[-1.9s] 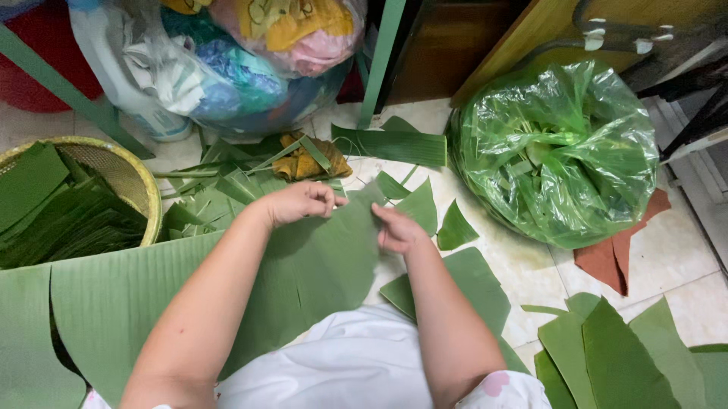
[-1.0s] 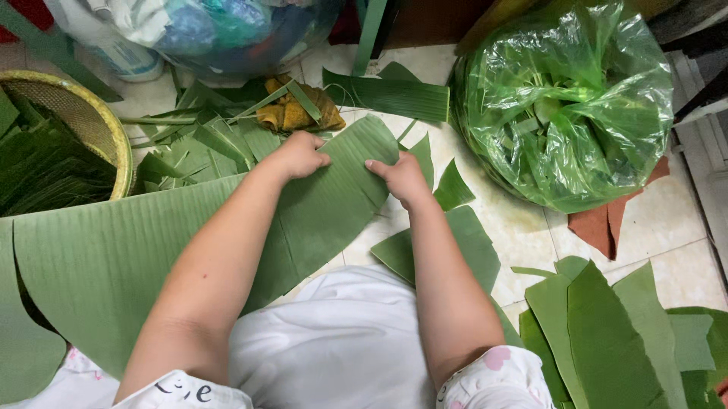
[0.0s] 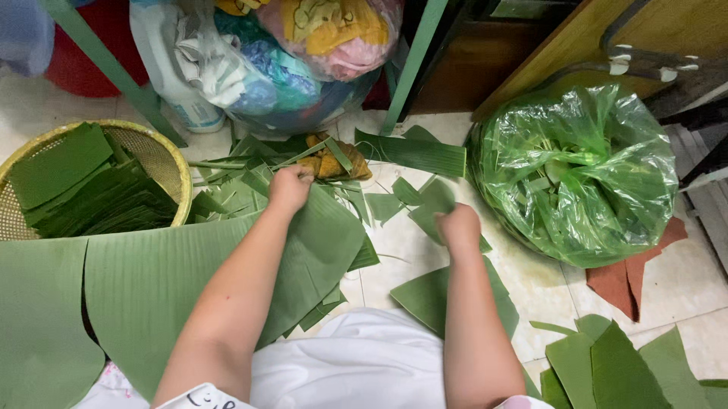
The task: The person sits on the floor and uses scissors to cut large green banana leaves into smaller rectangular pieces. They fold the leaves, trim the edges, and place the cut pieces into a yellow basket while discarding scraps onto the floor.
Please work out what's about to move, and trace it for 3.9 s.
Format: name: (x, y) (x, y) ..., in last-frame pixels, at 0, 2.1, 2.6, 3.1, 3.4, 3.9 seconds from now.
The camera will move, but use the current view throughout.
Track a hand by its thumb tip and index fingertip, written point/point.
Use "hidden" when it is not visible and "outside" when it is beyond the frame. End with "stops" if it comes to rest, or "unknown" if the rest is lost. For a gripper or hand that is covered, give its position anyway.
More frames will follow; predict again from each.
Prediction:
banana leaf torn into stacked rectangles: (210, 284) (242, 295) (244, 296) (274, 294) (295, 284) (295, 272)
left hand: (311, 182)/(311, 178) (303, 239)/(304, 227) (305, 250)/(309, 250) (320, 240)/(315, 239) (327, 232)/(329, 229) (324, 208)/(316, 211)

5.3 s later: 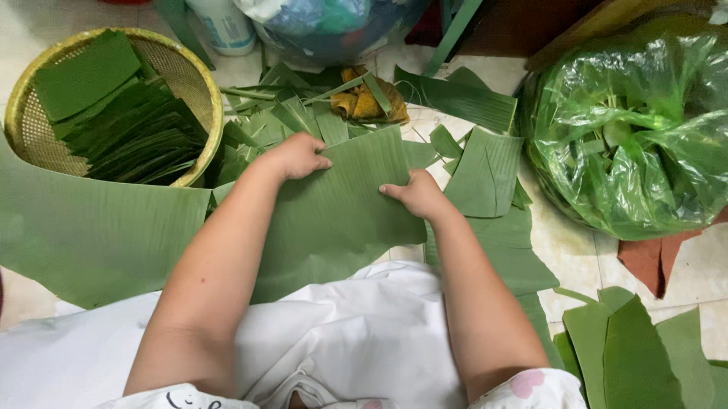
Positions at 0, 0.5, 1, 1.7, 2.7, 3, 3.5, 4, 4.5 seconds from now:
banana leaf torn into stacked rectangles: (330, 216) (324, 216) (294, 219) (355, 199) (367, 185) (362, 195) (543, 273) (366, 210) (431, 189)
wide banana leaf section: (91, 233) (91, 233) (91, 233) (104, 210) (117, 205) (125, 205) (112, 219) (151, 203) (213, 198)
left hand: (327, 167)/(323, 163) (310, 144)/(309, 148) (276, 153)/(265, 145) (359, 147)/(347, 145) (330, 156)/(334, 154) (324, 145)/(321, 150) (299, 117)/(294, 123) (315, 175)/(312, 176) (284, 104)/(274, 115)
right hand: (381, 191)/(388, 185) (365, 207)/(367, 195) (444, 203)/(448, 197) (376, 160)/(370, 171) (402, 178)/(402, 178) (391, 190)/(391, 187) (512, 244)/(486, 240) (384, 201)/(381, 198) (424, 172)/(439, 168)

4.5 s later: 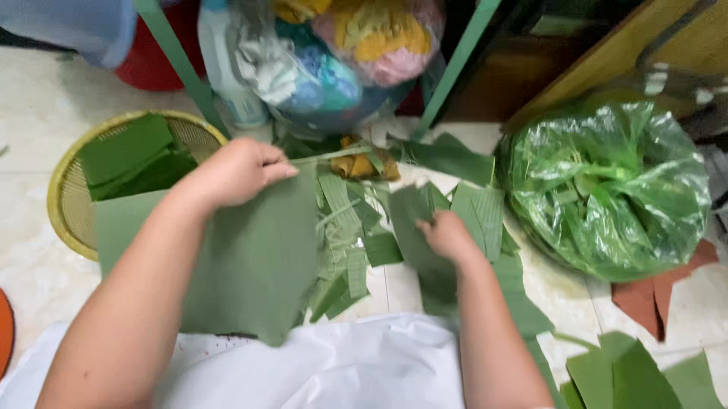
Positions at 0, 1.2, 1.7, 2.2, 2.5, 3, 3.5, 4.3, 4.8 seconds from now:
banana leaf torn into stacked rectangles: (423, 239) (394, 227) (392, 233) (370, 242) (401, 253) (403, 234) (414, 233) (427, 215) (396, 213)
wide banana leaf section: (227, 250) (307, 251) (312, 247) (298, 254) (298, 252) (316, 252) (247, 271) (261, 246) (258, 287)
left hand: (293, 169)/(285, 178) (361, 201)/(363, 180) (349, 190)/(349, 190) (329, 180)/(330, 185) (313, 183)/(304, 180) (358, 196)/(350, 206) (306, 198)/(303, 201) (283, 175)/(248, 174) (325, 198)/(285, 193)
right hand: (415, 223)/(429, 220) (397, 222)/(399, 217) (403, 225)/(404, 219) (389, 258)/(386, 255) (417, 266)/(414, 257) (417, 217)/(410, 207) (434, 212)/(428, 200) (448, 198)/(450, 210) (422, 203)/(443, 203)

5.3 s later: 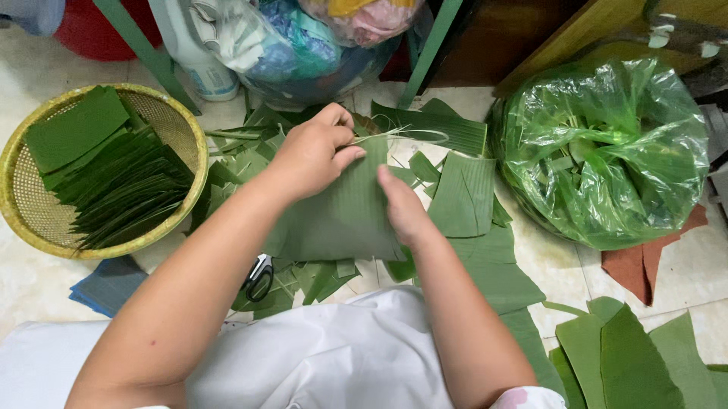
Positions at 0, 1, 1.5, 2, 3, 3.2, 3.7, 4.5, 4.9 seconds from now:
banana leaf torn into stacked rectangles: (347, 204) (352, 194) (368, 244) (369, 200) (350, 193) (351, 197) (341, 201) (365, 244) (350, 219)
wide banana leaf section: (301, 216) (282, 203) (218, 163) (285, 266) hidden hidden hidden hidden hidden
narrow banana leaf strip: hidden hidden hidden hidden hidden hidden hidden (213, 22) (280, 91)
left hand: (359, 153)/(345, 157) (300, 146)/(294, 155) (170, 74)/(181, 71) (332, 154)/(321, 156) (299, 158)/(301, 155) (293, 155)/(297, 152) (284, 152)/(285, 157) outside/(160, 12) (256, 272)/(258, 266)
right hand: (368, 170)/(357, 181) (370, 191)/(367, 188) (378, 238)/(383, 233) (360, 184)/(356, 183) (369, 179)/(370, 176) (367, 177)/(365, 175) (359, 181)/(355, 184) (365, 239)/(371, 224) (362, 208)/(362, 202)

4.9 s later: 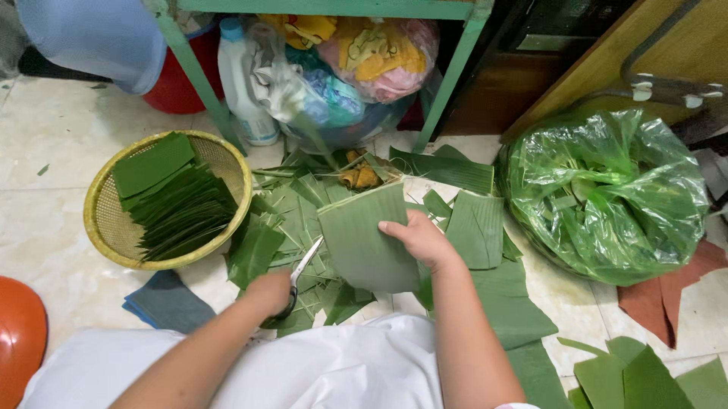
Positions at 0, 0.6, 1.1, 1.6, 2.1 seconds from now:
banana leaf torn into stacked rectangles: (367, 239) (366, 240) (353, 246) (346, 256) (344, 261)
black-handled scissors: (292, 281) (271, 262) (240, 261) (251, 263) (265, 262)
narrow banana leaf strip: (313, 136) (291, 185) stops
left hand: (282, 291)/(283, 286) (257, 302)/(264, 271) (231, 285)/(250, 250) (239, 291)/(259, 257) (249, 292)/(266, 264)
right hand: (378, 228)/(379, 225) (387, 221)/(382, 227) (370, 229)/(381, 230) (361, 235)/(357, 242) (357, 243)/(353, 249)

